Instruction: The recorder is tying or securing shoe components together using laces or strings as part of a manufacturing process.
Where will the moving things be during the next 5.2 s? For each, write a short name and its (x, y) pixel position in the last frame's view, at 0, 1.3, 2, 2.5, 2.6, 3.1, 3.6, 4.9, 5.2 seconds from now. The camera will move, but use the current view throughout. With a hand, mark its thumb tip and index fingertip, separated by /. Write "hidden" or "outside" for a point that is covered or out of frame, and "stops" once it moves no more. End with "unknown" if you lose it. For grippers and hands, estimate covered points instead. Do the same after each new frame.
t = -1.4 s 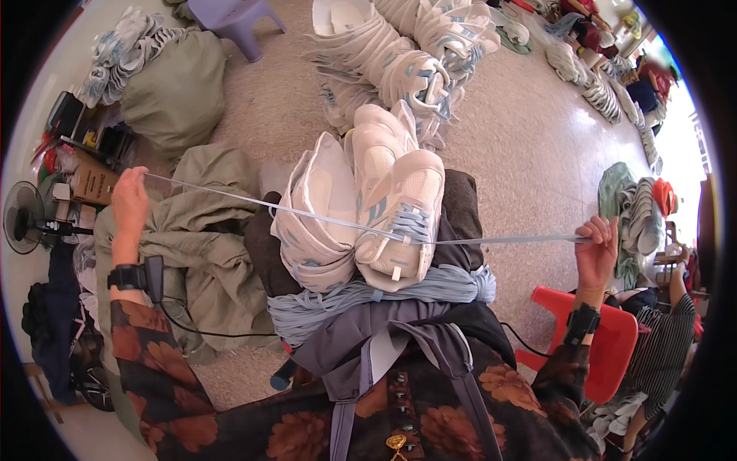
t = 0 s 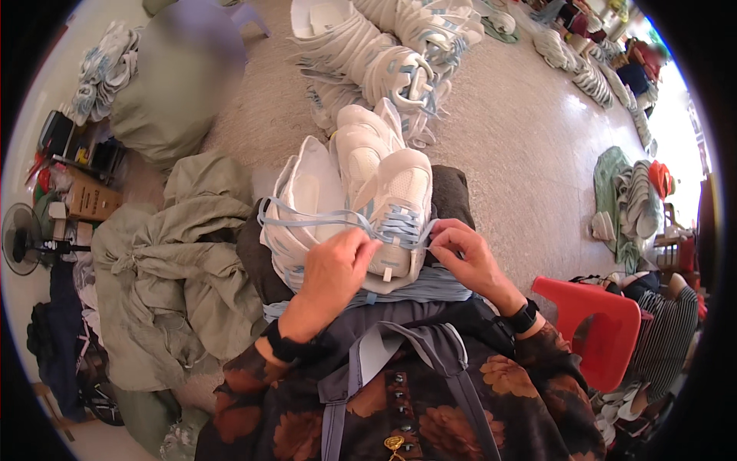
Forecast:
light blue shoelace: (398, 229) (399, 226) (396, 220) (395, 219) (398, 217) (400, 217) (396, 221) (382, 215) (394, 219)
white shoe upper with blue stripes: (397, 216) (392, 208) (385, 211) (389, 208) (391, 205) (389, 200) (386, 206) (386, 191) (387, 205)
left hand: (376, 249)/(369, 248) (401, 258)/(414, 242) (260, 297)/(265, 298) (382, 258)/(386, 242) (384, 248)/(387, 236) (386, 246)/(388, 241) (366, 303)/(360, 297) (370, 242)/(369, 225) (367, 245)/(363, 234)
right hand: (434, 250)/(434, 248) (415, 264)/(428, 252) (423, 246)/(425, 230) (426, 242)/(428, 231) (424, 247)/(426, 238) (415, 252)/(426, 242) (423, 246)/(431, 241) (391, 245)/(387, 230) (438, 231)/(440, 229)

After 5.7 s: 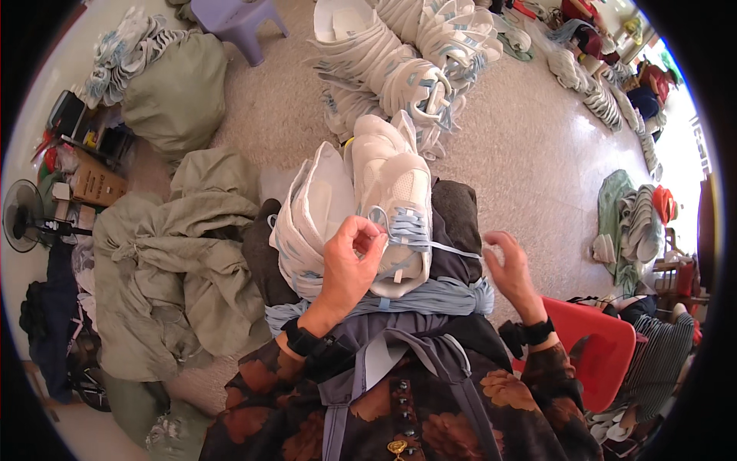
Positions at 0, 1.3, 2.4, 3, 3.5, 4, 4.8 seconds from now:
left hand: (384, 239)/(377, 234) (388, 251)/(387, 255) (386, 264)/(377, 257) (384, 258)/(380, 242) (412, 265)/(411, 257) (413, 267)/(417, 260) (221, 226)/(229, 219)
right hand: (487, 253)/(489, 242) (462, 268)/(466, 271) (455, 278)/(465, 284) (470, 303)/(468, 304) (429, 339)/(427, 336) (443, 322)/(438, 318) (589, 230)/(582, 247)

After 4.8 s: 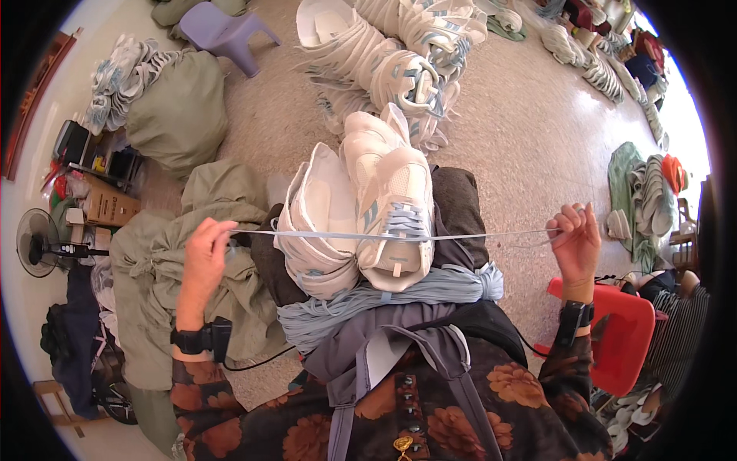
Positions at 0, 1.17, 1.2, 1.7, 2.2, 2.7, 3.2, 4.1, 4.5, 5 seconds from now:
light blue shoelace: (404, 227) (407, 229) (407, 228) (406, 228) (408, 229) (404, 228) (401, 229) (393, 229) (388, 205) (393, 215)
white shoe upper with blue stripes: (397, 216) (397, 216) (397, 216) (397, 216) (397, 216) (397, 216) (402, 211) (399, 206) (390, 190) (387, 209)
left hand: (225, 233)/(233, 225) (373, 236)/(373, 236) (372, 235)/(371, 234) (367, 238)/(368, 236) (373, 243)/(372, 240) (375, 254)/(372, 248) (419, 280)/(419, 257) (399, 255)/(409, 247) (396, 230)/(399, 225) (313, 298)/(317, 296)
right hand: (592, 204)/(587, 223) (454, 238)/(452, 241) (453, 239)/(451, 242) (453, 240)/(452, 243) (449, 246)/(445, 250) (441, 252)/(438, 252) (441, 253)/(440, 247) (414, 262)/(429, 260) (408, 244)/(421, 242) (420, 234)/(429, 224)

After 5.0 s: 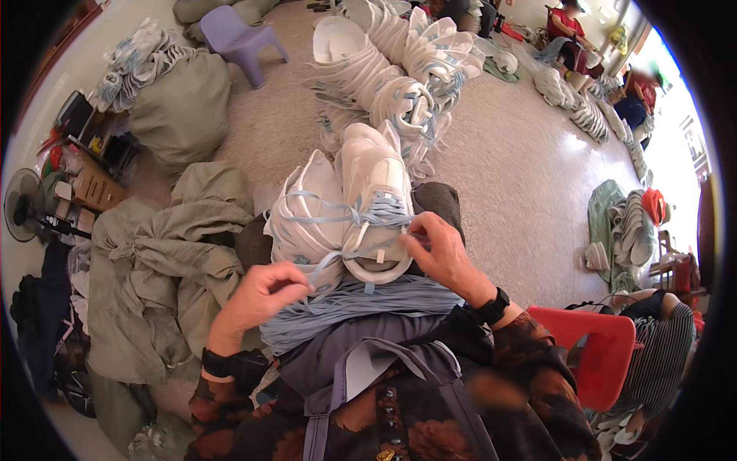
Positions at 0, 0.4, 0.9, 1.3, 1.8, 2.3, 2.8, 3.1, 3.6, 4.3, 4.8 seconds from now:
white shoe upper with blue stripes: (379, 210) (381, 210) (385, 206) (383, 203) (381, 203) (385, 202) (384, 203) (382, 200) (379, 207) (381, 191) (385, 192)
left hand: (300, 286)/(304, 285) (355, 247)/(354, 240) (376, 224)/(374, 220) (365, 225)/(363, 219) (377, 226)/(379, 222) (378, 226)/(378, 223) (379, 232)/(380, 226) (383, 244)/(381, 237) (304, 262)/(301, 256) (365, 232)/(363, 222) (365, 230)/(363, 226)
right hand: (407, 237)/(416, 229) (410, 222)/(409, 213) (405, 245)/(408, 251) (414, 239)/(418, 242) (411, 252)/(410, 246) (403, 238)/(401, 242) (412, 231)/(417, 232) (406, 242)/(419, 243) (409, 244)/(417, 236) (383, 237)/(381, 228) (378, 237)/(380, 233)

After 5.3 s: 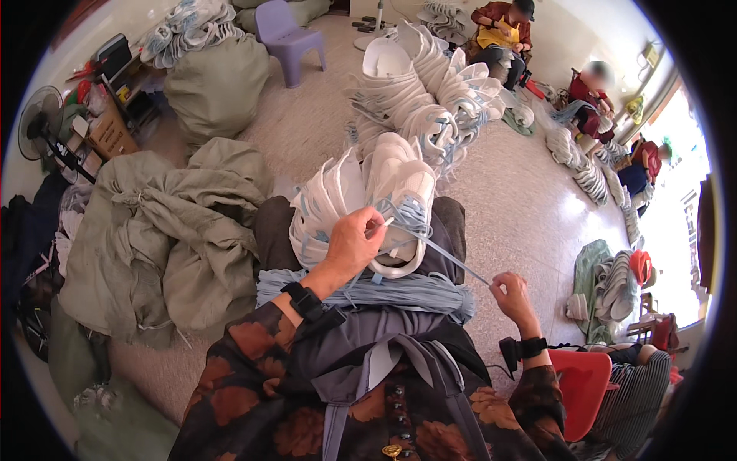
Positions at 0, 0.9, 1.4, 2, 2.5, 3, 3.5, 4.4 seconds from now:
left hand: (385, 227)/(380, 222) (382, 208)/(382, 206) (397, 225)/(396, 219) (407, 236)/(408, 232) (301, 181)/(311, 177) (285, 197)/(279, 201) (279, 204)/(270, 208) (374, 220)/(376, 218)
right hand: (491, 287)/(493, 287) (443, 261)/(444, 262) (436, 292)/(436, 291) (426, 296)/(423, 292) (472, 272)/(467, 282) (554, 235)/(546, 253) (520, 239)/(516, 227) (437, 254)/(434, 251)

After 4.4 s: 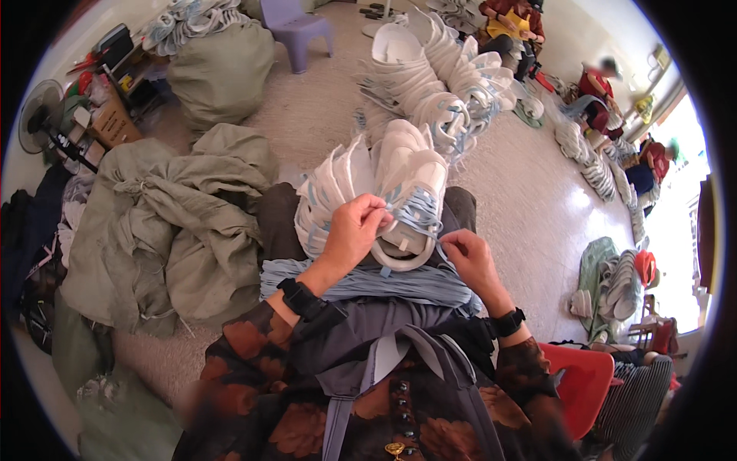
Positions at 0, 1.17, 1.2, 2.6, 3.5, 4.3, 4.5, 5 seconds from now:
left hand: (382, 209)/(384, 207) (383, 212)/(383, 214) (383, 211)/(382, 214) (390, 214)/(387, 214) (393, 233)/(384, 226) (423, 251)/(417, 246) (429, 251)/(428, 245) (421, 240)/(425, 235)

